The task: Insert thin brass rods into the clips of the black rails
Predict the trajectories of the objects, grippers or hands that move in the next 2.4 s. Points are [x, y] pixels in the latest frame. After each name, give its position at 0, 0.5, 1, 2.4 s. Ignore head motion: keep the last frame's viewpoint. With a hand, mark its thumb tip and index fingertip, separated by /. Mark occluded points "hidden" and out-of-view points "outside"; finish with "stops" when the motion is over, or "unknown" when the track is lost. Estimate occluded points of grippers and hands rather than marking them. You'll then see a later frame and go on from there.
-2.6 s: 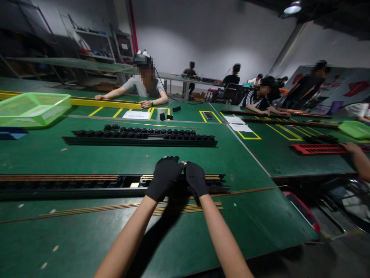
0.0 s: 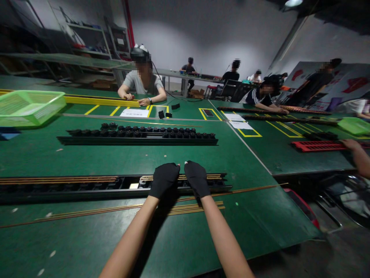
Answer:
left hand: [178, 168]/[175, 171] [183, 160]/[178, 163] [184, 171]/[183, 173] [180, 171]/[182, 167]

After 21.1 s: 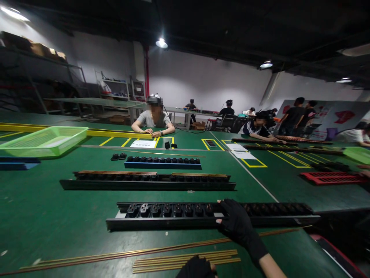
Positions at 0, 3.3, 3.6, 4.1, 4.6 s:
black rail with socket clips: [215, 216] [218, 225] stops
thin brass rod: hidden [193, 248] [179, 221] [181, 217] [180, 216]
left hand: [215, 275]/[212, 273] [191, 246]/[194, 235] [173, 230]/[174, 212] [177, 232]/[176, 211] [175, 228]/[177, 210]
right hand: [219, 218]/[220, 202] [211, 247]/[203, 247] [191, 224]/[184, 220] [193, 221]/[187, 217] [193, 216]/[187, 213]

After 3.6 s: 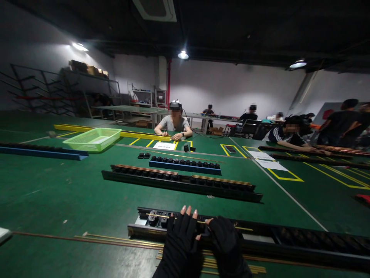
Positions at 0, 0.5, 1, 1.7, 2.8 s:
thin brass rod: [201, 222] [203, 219] [201, 218] [202, 216] [193, 217]
right hand: [213, 228]/[206, 222] [215, 226]/[208, 221] [214, 220]/[208, 216] [257, 217]/[250, 213] [237, 216]/[232, 212]

